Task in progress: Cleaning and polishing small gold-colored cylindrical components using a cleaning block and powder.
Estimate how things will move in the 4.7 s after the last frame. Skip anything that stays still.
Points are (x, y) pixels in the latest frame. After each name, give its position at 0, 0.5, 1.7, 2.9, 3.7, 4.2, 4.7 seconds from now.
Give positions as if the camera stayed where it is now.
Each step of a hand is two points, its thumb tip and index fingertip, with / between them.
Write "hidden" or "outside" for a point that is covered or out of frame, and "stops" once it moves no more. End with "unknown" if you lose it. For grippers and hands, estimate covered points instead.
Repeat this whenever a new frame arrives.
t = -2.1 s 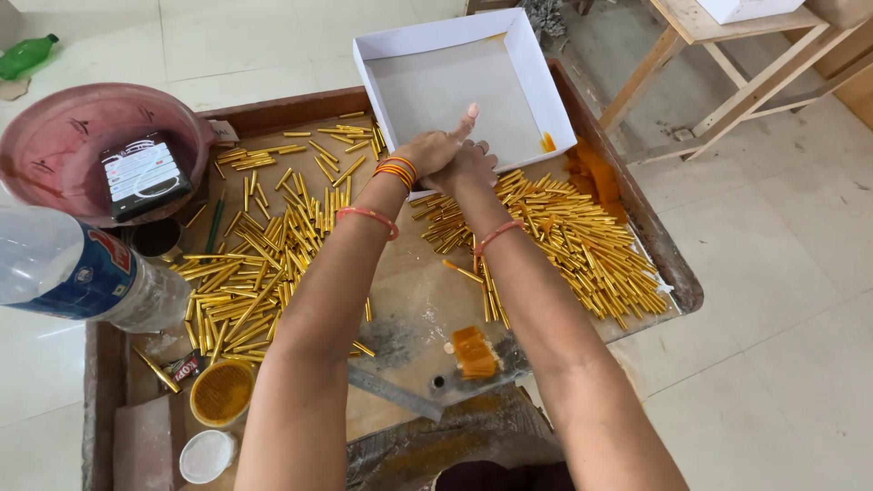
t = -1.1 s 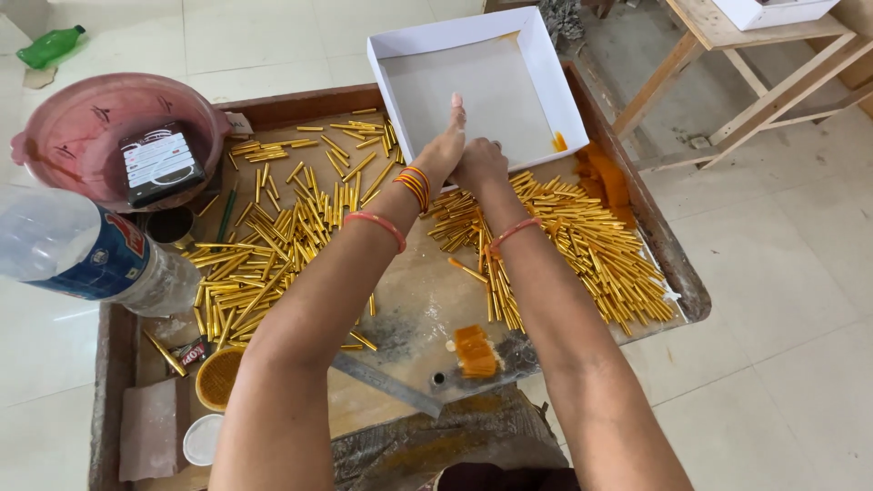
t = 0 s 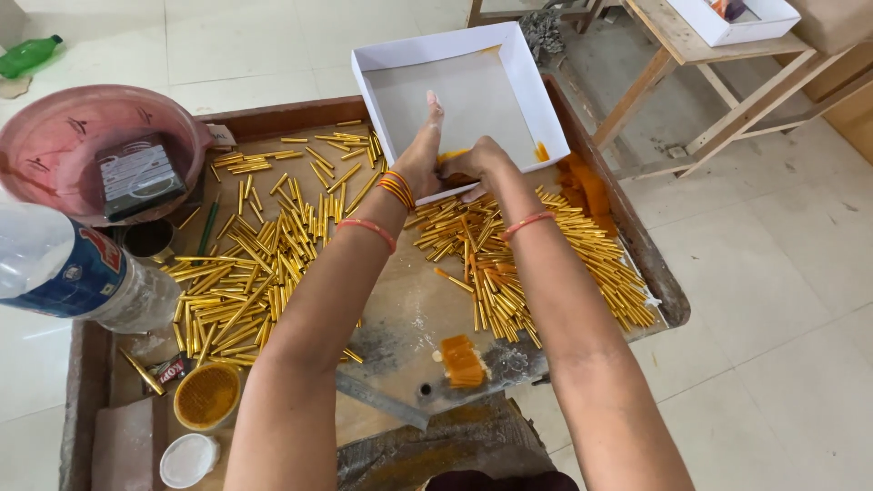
bundle of orange bristles: (454, 162) (466, 158) (395, 291) (399, 315) stops
left hand: (432, 94)/(437, 112) (443, 81)/(453, 99) (357, 345)/(369, 301) (343, 358)/(326, 340) (349, 359)/(325, 295) (352, 328)/(324, 281) (358, 324)/(329, 279)
right hand: (441, 173)/(452, 174) (447, 167)/(459, 168) (416, 308)/(391, 283) (416, 328)/(389, 295) (416, 335)/(377, 300) (425, 334)/(374, 292) (429, 336)/(368, 265)

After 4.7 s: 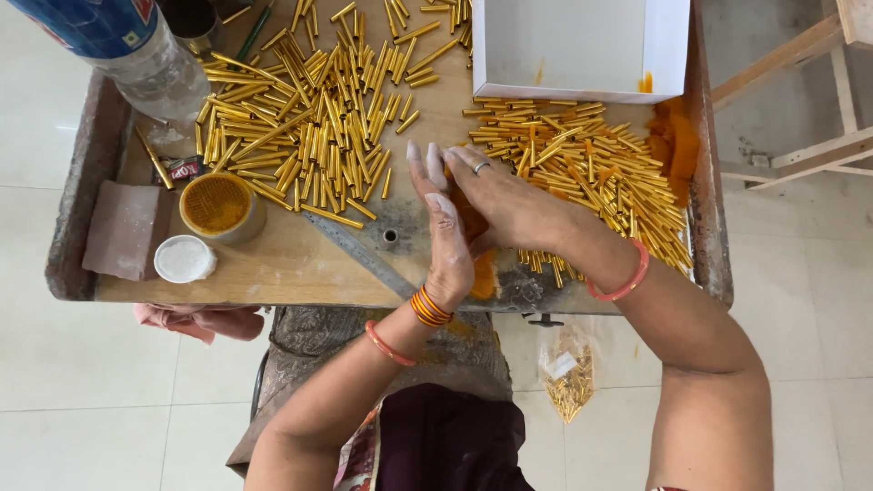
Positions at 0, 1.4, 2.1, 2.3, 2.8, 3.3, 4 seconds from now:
left hand: (433, 199)/(409, 149) (431, 204)/(413, 151) (444, 210)/(423, 151) (442, 210)/(421, 152) (435, 220)/(416, 153) (417, 219)/(410, 153) (413, 215)/(407, 148)
right hand: (478, 247)/(449, 153) (479, 235)/(493, 156) (548, 225)/(512, 173) (549, 226)/(514, 173) (556, 225)/(521, 171) (482, 247)/(497, 206) (489, 231)/(487, 211)

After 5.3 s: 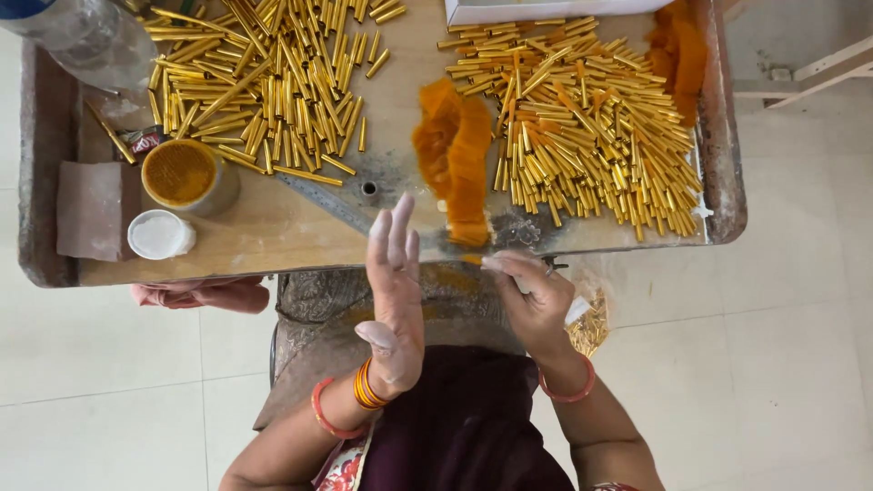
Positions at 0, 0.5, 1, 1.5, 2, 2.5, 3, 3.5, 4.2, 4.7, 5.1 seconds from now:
left hand: (358, 332)/(378, 212) (355, 269)/(334, 207) (435, 159)/(442, 90) (446, 119)/(442, 82) (435, 93)/(451, 82) (461, 87)/(462, 80) (466, 106)/(462, 95) (465, 104)/(462, 91) (460, 100)/(458, 81) stops
right hand: (492, 269)/(495, 261) (468, 253)/(478, 235) (528, 160)/(523, 131) (514, 101)/(481, 62) (493, 103)/(473, 91) (493, 101)/(484, 81) (515, 84)/(509, 66) (538, 72)/(500, 49) (535, 78)/(501, 30) (553, 78)/(516, 40) (536, 79)/(501, 35)

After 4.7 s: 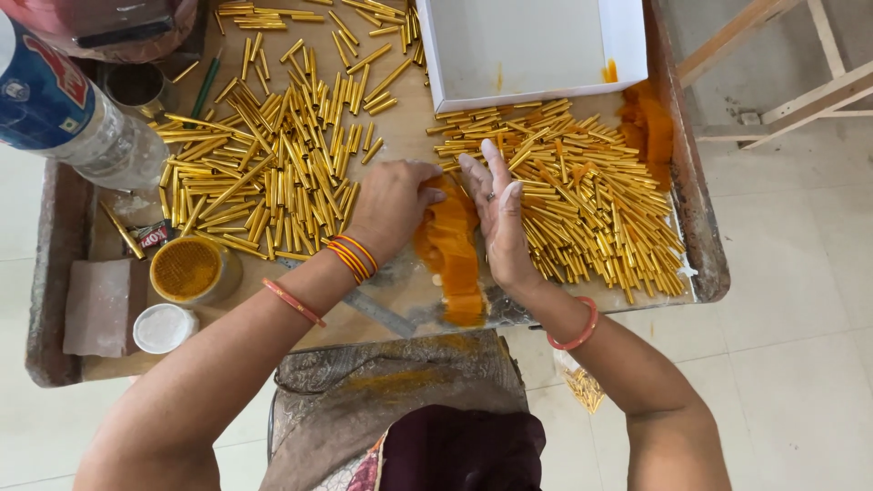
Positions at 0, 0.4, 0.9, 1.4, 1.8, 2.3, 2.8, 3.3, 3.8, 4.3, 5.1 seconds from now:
left hand: (440, 193)/(437, 174) (440, 191)/(436, 174) (433, 187)/(431, 165) (420, 160)/(424, 146) (362, 265)/(393, 184) (382, 256)/(379, 194) (398, 258)/(392, 195) (408, 270)/(398, 201) (404, 293)/(393, 210) (381, 290)/(382, 216) (402, 283)/(398, 214)
right hand: (521, 183)/(487, 141) (505, 187)/(472, 140) (525, 188)/(489, 140) (471, 202)/(472, 180) (477, 193)/(475, 163) (515, 207)/(487, 169) (508, 209)/(483, 167) (505, 223)/(479, 169) (450, 263)/(451, 236) (457, 260)/(457, 245) (509, 274)/(494, 205)

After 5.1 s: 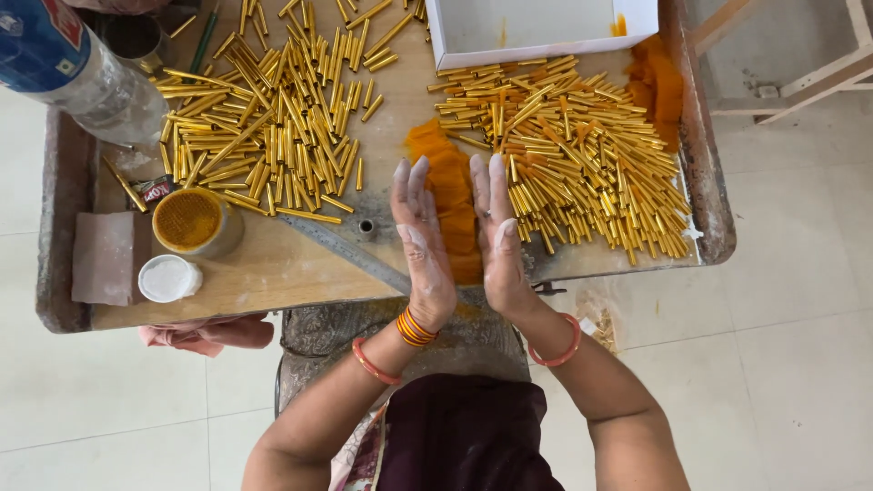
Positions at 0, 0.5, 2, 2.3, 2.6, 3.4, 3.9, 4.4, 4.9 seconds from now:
white cardboard box: (542, 25) (542, 25) (542, 25) (542, 25) (542, 25) (542, 25) (542, 25) (542, 25) outside
left hand: (403, 229)/(401, 164) (381, 250)/(385, 174) (418, 269)/(412, 203) (401, 248)/(393, 178) (403, 230)/(399, 172) (403, 231)/(403, 169) (407, 230)/(408, 168) (342, 294)/(355, 281) (334, 253)/(345, 261)
right hand: (511, 223)/(499, 158) (482, 244)/(469, 206) (507, 270)/(507, 207) (535, 244)/(526, 177) (520, 228)/(510, 161) (472, 244)/(463, 195) (515, 219)/(498, 159) (547, 171)/(554, 161) (595, 45)/(572, 46)

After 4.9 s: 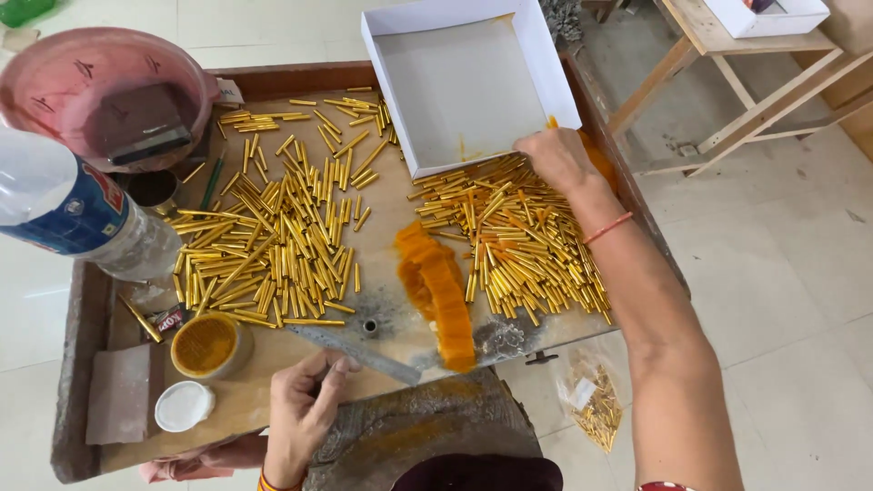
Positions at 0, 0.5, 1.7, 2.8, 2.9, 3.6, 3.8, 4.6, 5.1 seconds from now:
white cardboard box: (468, 85) (525, 89) (483, 342) (401, 383) (403, 378) (319, 377) (347, 386) (816, 341) (603, 396)
small tuft of orange bristles: (552, 123) (611, 108) (639, 373) (563, 336) (561, 333) (571, 358) hidden hidden hidden
left hand: (338, 362)/(348, 367) (340, 359)/(351, 366) outside/(445, 451) outside outside (369, 486)/(351, 473) outside/(341, 451) outside/(655, 370) outside/(438, 461)
right hand: (537, 148)/(519, 149) (568, 159)/(560, 143) (650, 426)/(659, 396) (578, 345)/(578, 336) (575, 346)/(572, 337) (574, 370)/(584, 366) (497, 383)/(505, 380) outside (628, 390)/(631, 398)

